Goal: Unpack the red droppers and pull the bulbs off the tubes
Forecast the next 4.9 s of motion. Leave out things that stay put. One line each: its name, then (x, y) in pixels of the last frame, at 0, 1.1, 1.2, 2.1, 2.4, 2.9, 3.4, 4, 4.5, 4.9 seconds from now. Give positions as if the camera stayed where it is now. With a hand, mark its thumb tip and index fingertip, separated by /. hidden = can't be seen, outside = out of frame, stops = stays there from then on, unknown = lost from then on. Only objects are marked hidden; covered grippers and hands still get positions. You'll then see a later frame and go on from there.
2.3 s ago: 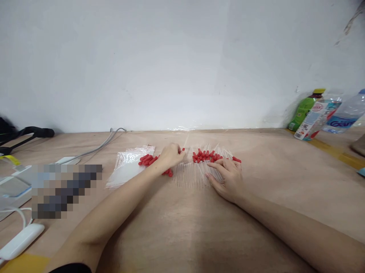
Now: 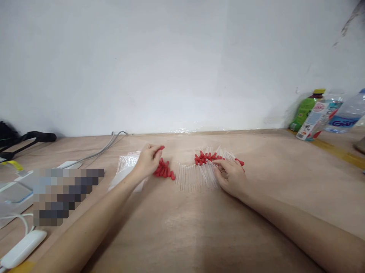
red rubber bulb: hidden hidden hidden (187, 172) (191, 177) (193, 179) (195, 180) (195, 184) (178, 160) (145, 144)
clear dropper tube: hidden hidden hidden (200, 171) (204, 178) (202, 179) (200, 180) (202, 184) (223, 165) (222, 171)
left hand: (161, 151)/(164, 148) (173, 156)/(171, 157) (187, 160)/(183, 161) (185, 174)/(182, 173) (188, 179)/(186, 178) (197, 179)/(200, 176) (197, 181)/(201, 178) (196, 185)/(200, 183) (177, 161)/(181, 158) (147, 146)/(142, 142)
right hand: (216, 167)/(213, 165) (204, 178)/(206, 171) (207, 174)/(207, 171) (208, 175)/(209, 156) (206, 179)/(202, 169) (207, 181)/(199, 173) (207, 183)/(197, 176) (210, 187)/(199, 184) (227, 168)/(223, 163) (222, 172)/(220, 172)

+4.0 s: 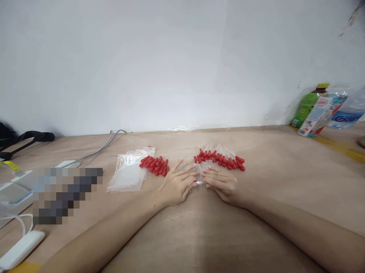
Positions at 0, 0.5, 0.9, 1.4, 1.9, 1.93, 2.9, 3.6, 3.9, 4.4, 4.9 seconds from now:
red rubber bulb: (194, 182) (177, 158) (144, 143) (142, 150) hidden hidden hidden hidden hidden hidden hidden
clear dropper tube: (201, 183) (223, 163) (222, 169) hidden hidden hidden hidden hidden hidden hidden hidden
red rubber bulb: hidden hidden hidden (195, 159) (195, 159) (195, 159) (184, 144) (194, 179) (194, 181) (196, 182) (198, 184)
clear dropper tube: hidden hidden hidden hidden hidden hidden (190, 136) (205, 179) (204, 180) (203, 181) (204, 184)
left hand: (196, 183)/(200, 181) (176, 160)/(180, 157) (145, 145)/(141, 140) (147, 149)/(143, 152) (165, 147)/(164, 148) (170, 149)/(169, 150) (185, 145)/(185, 145) (196, 180)/(198, 179) (200, 182)/(201, 177) (200, 183)/(203, 179) (199, 186)/(201, 185)
right hand: (210, 185)/(199, 182) (227, 166)/(223, 161) (222, 170)/(220, 170) (214, 181)/(216, 173) (221, 168)/(220, 171) (221, 167)/(220, 171) (222, 167)/(218, 160) (208, 185)/(201, 169) (209, 182)/(200, 176) (208, 184)/(198, 176) (209, 188)/(201, 182)

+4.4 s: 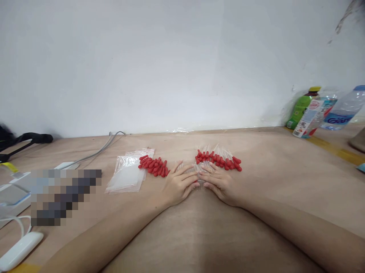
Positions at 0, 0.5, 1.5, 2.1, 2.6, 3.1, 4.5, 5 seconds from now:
red rubber bulb: (194, 183) (196, 184) (147, 147) (145, 155) hidden hidden hidden hidden
clear dropper tube: (201, 181) (201, 184) (219, 166) hidden hidden hidden hidden hidden
red rubber bulb: hidden hidden (197, 160) (197, 160) (197, 160) (198, 159) (194, 182) (198, 183)
left hand: (198, 183)/(201, 179) (197, 186)/(199, 185) (149, 149)/(144, 144) (148, 153)/(144, 154) (183, 156)/(180, 156) (201, 148)/(196, 154) (200, 185)/(201, 180) (200, 184)/(202, 183)
right hand: (206, 184)/(196, 177) (207, 188)/(198, 183) (224, 168)/(221, 168) (214, 179)/(214, 173) (216, 173)/(215, 171) (217, 171)/(215, 171) (209, 184)/(203, 180) (208, 186)/(200, 181)

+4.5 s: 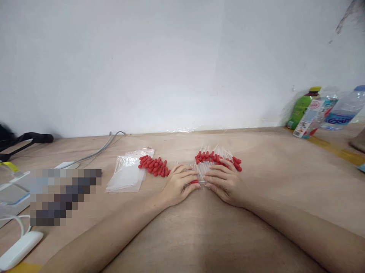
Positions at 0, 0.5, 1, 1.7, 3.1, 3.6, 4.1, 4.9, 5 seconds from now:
red rubber bulb: (194, 182) (198, 183) (197, 187) (165, 151) hidden hidden hidden hidden hidden
clear dropper tube: (203, 182) (204, 183) (203, 187) (213, 165) hidden hidden hidden hidden hidden
red rubber bulb: hidden hidden hidden hidden (197, 158) (198, 159) (187, 153) (194, 179) (194, 179)
clear dropper tube: hidden hidden hidden hidden hidden hidden (187, 141) (205, 179) (205, 179)
left hand: (200, 185)/(201, 180) (200, 184)/(202, 183) (198, 187)/(198, 189) (164, 154)/(167, 152) (155, 150)/(153, 152) (200, 159)/(194, 161) (187, 151)/(185, 154) (194, 180)/(194, 178) (196, 182)/(197, 177)
right hand: (209, 184)/(203, 180) (208, 186)/(200, 180) (211, 190)/(201, 184) (215, 168)/(208, 163) (220, 177)/(219, 175) (220, 176)/(218, 175) (220, 175)/(218, 173) (209, 180)/(205, 175) (209, 180)/(205, 178)

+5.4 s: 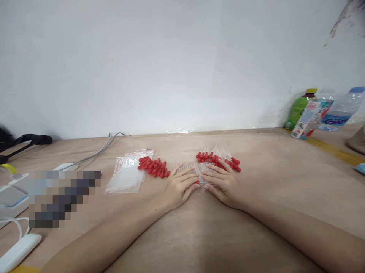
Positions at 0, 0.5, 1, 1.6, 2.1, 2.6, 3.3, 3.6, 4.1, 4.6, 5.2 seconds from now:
red rubber bulb: (196, 184) (197, 186) (197, 188) (196, 190) (164, 154) (161, 166) hidden hidden hidden hidden hidden
clear dropper tube: (203, 184) (203, 185) (203, 188) (204, 190) (209, 171) (193, 174) hidden hidden hidden hidden hidden
red rubber bulb: hidden hidden hidden hidden hidden hidden (198, 158) (198, 158) (191, 148) (191, 175) (193, 176)
clear dropper tube: hidden hidden hidden hidden hidden hidden hidden hidden (197, 140) (203, 178) (206, 179)
left hand: (198, 184)/(201, 181) (199, 187)/(202, 184) (198, 189)/(201, 187) (194, 190)/(198, 189) (164, 158)/(168, 154) (168, 168)/(164, 169) (177, 163)/(174, 165) (196, 157)/(192, 158) (192, 149)/(188, 152) (186, 180)/(182, 174) (186, 181)/(186, 171)
right hand: (206, 185)/(201, 179) (207, 189)/(199, 184) (209, 190)/(202, 190) (217, 192)/(206, 187) (217, 178)/(210, 172) (194, 171)/(192, 173) (204, 176)/(205, 173) (218, 175)/(217, 175) (220, 174)/(217, 167) (209, 179)/(207, 179) (211, 180)/(209, 180)

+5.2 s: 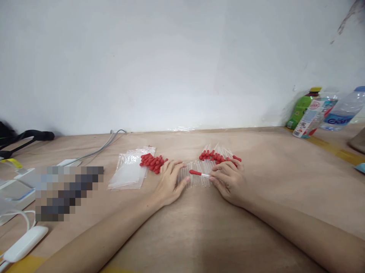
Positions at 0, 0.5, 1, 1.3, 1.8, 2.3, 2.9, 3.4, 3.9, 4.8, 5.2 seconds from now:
red rubber bulb: (195, 173) (194, 184) (193, 189) (194, 190) (193, 192) (158, 157) (159, 159) hidden hidden hidden hidden
clear dropper tube: (207, 176) (200, 185) (201, 189) (202, 190) (202, 193) (209, 167) (193, 172) hidden hidden hidden hidden
dropper with red bulb: hidden hidden hidden hidden (202, 154) (202, 154) (202, 154) (202, 154) (202, 154) (200, 149) (196, 176)
left hand: (188, 178)/(188, 168) (195, 186)/(196, 184) (194, 190)/(197, 188) (195, 192)/(198, 190) (192, 191)/(193, 190) (160, 162)/(163, 159) (161, 161)/(162, 165) (175, 162)/(174, 163) (195, 195)/(198, 171) (200, 146)/(197, 154) (188, 178)/(185, 179)
right hand: (213, 177)/(210, 177) (203, 188)/(199, 184) (207, 193)/(199, 189) (209, 193)/(201, 189) (216, 194)/(204, 189) (212, 170)/(206, 165) (193, 170)/(195, 172) (203, 180)/(207, 175) (210, 190)/(211, 183) (215, 179)/(213, 177) (209, 183)/(207, 164)

